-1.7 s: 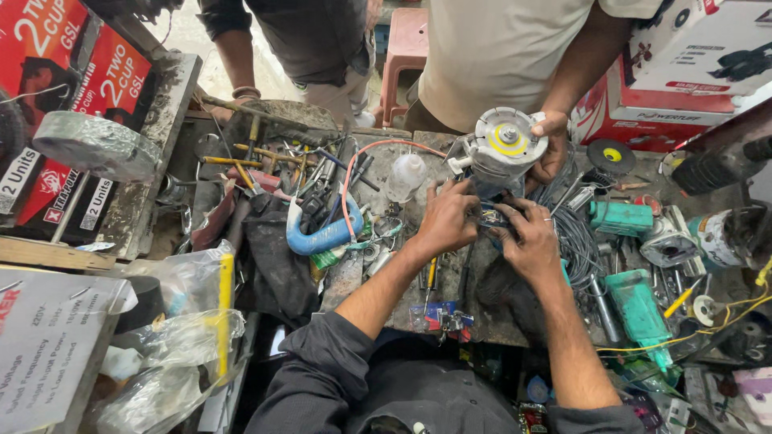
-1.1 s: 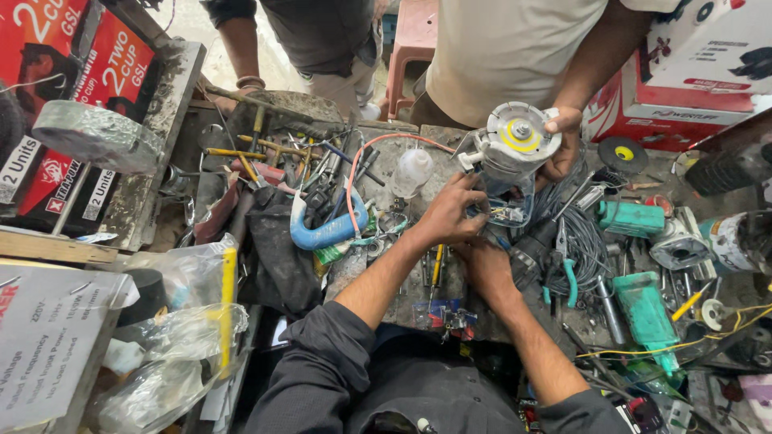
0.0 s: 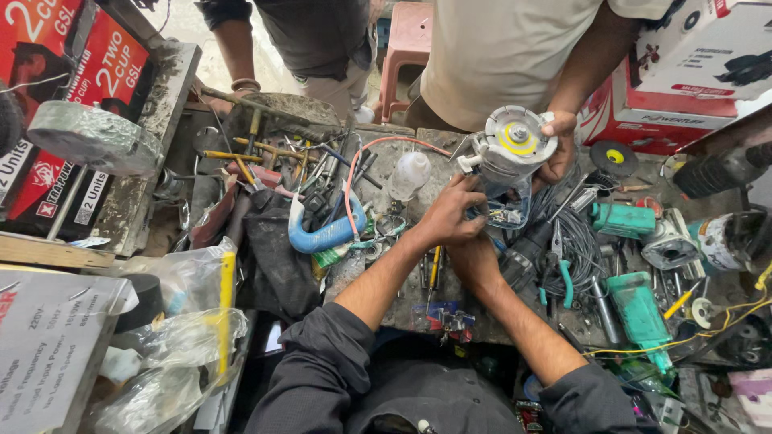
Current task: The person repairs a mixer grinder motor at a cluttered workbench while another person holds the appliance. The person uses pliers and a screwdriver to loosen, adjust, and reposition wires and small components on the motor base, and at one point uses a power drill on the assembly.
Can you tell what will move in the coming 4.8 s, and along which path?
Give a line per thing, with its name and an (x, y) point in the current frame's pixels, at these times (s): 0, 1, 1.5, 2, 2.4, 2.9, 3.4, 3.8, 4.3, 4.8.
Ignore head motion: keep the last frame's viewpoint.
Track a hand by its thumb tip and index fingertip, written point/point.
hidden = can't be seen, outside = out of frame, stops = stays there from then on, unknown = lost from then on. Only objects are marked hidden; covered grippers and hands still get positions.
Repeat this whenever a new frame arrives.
right hand: (457, 247)/(452, 241) (462, 252)/(456, 243) (458, 249)/(461, 245) (462, 250)/(454, 242) (477, 261)/(483, 254) (511, 218)/(507, 204) (519, 221)/(512, 215) (509, 222)/(510, 214) (506, 222)/(506, 214) (512, 226)/(503, 214)

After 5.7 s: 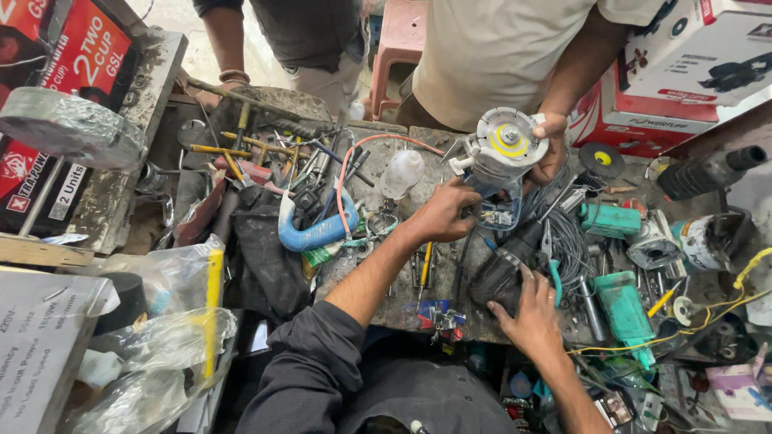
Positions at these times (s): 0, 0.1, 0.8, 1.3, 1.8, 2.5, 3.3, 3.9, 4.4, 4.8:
grey and black cordless drill: (502, 270) (503, 272) (525, 276) (684, 312) (666, 261) (662, 242) (662, 249) (662, 249) (662, 247) (655, 241)
right hand: (491, 304)/(526, 261) (492, 308)/(526, 263) (501, 309)/(543, 276) (642, 334)/(649, 321) (666, 309)/(658, 279) (663, 300)/(645, 259) (665, 305)/(655, 270) (664, 305)/(652, 272) (666, 301)/(650, 271) (664, 299)/(645, 258)

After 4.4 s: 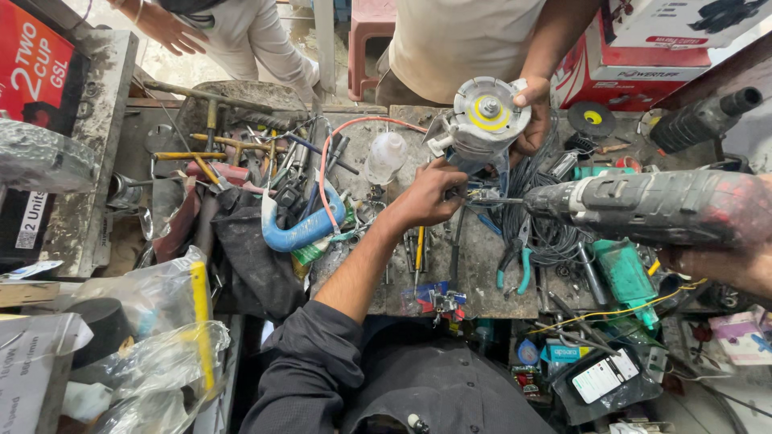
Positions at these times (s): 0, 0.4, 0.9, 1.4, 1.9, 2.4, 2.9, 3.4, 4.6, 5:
grey and black cordless drill: (660, 206) (652, 201) (641, 186) (667, 198) (654, 267) (530, 239) (526, 243) (660, 334) (655, 298) (684, 306)
right hand: (666, 257)/(648, 229) (664, 256)/(642, 216) (652, 251)/(635, 217) (653, 264)/(649, 235) (613, 295)/(643, 269) (526, 265)/(552, 224) (519, 280)/(553, 231) (621, 349)/(622, 313) (639, 340)/(636, 312) (651, 343)/(644, 310)

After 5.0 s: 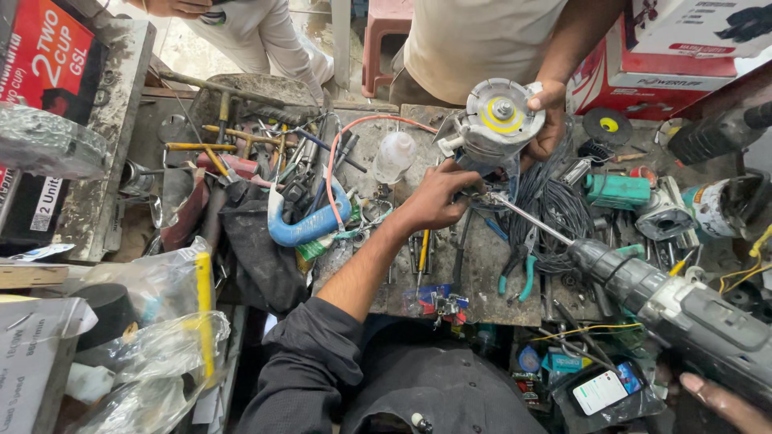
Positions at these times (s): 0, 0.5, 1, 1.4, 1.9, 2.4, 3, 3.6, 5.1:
grey and black cordless drill: (694, 323) (668, 324) (669, 324) (577, 274) (522, 246) (499, 259) stops
left hand: (462, 207)/(477, 192) (481, 210)/(483, 186) (478, 201)/(477, 194) (479, 206)/(476, 201) (475, 201)/(475, 199) (475, 197)/(473, 200) (475, 203)/(478, 188) (469, 216)/(484, 191) (471, 210)/(481, 187)
right hand: (657, 359)/(651, 325) (649, 365)/(638, 327) (646, 362)/(632, 322) (550, 308)/(604, 266) (516, 284)/(550, 231) (512, 235)/(525, 212) (508, 185)/(511, 180) (497, 205)/(497, 194) (504, 213)/(494, 197)

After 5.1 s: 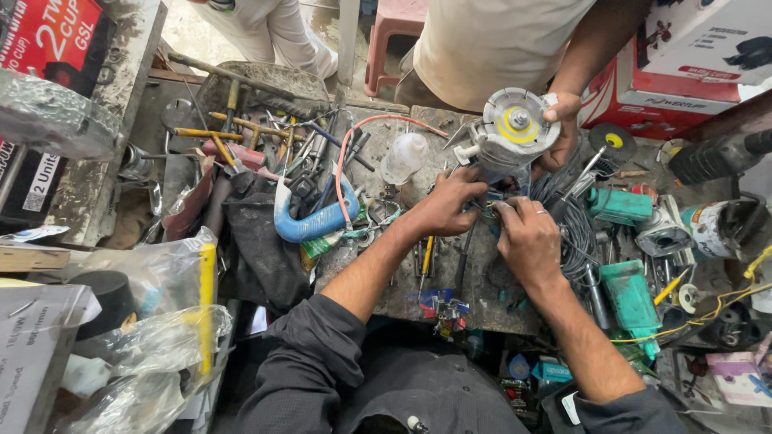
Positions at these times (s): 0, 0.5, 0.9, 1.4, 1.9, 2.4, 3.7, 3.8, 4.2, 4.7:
small blue-handled screwdriver: hidden hidden hidden hidden hidden hidden (552, 226) (548, 217) (537, 211) (531, 209)
left hand: (473, 216)/(484, 194) (474, 217)/(486, 195) (471, 217)/(483, 197) (473, 217)/(482, 199) (470, 217)/(479, 200) (470, 216)/(476, 203) stops
right hand: (506, 221)/(497, 205) (503, 222)/(503, 205) (503, 218)/(501, 205) (500, 219)/(500, 206) (502, 219)/(499, 202) (495, 247)/(497, 239) (555, 225)/(561, 219) (550, 216)/(551, 212) (537, 207)/(542, 203) (530, 206)/(537, 202)

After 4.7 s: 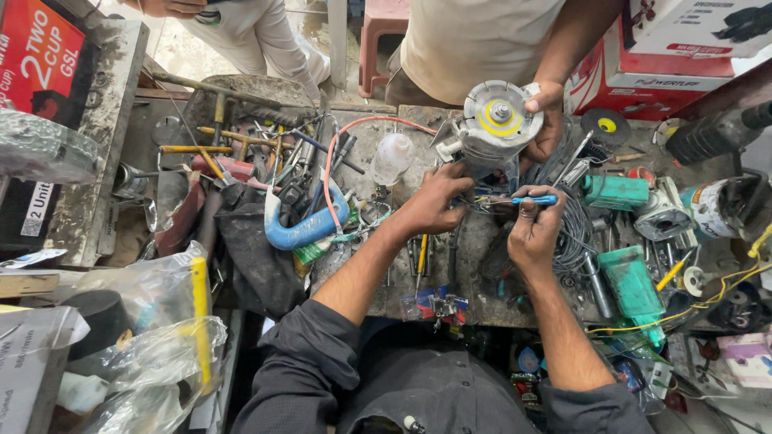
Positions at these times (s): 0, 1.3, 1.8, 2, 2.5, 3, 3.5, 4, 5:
small blue-handled screwdriver: (526, 200) (509, 192) (508, 194) (509, 190) (503, 192) (500, 196) stops
left hand: (460, 213)/(467, 199) (465, 211)/(475, 186) (464, 211)/(470, 197) (463, 211)/(470, 195) (460, 211)/(467, 197) (459, 212)/(468, 191) stops
right hand: (525, 197)/(532, 193) (511, 193)/(511, 179) (498, 193)/(507, 168) (500, 188)/(506, 160) (498, 190)/(502, 168) (502, 188)/(503, 165) (507, 200)/(495, 179) (497, 195)/(500, 175) (504, 197)/(498, 174)

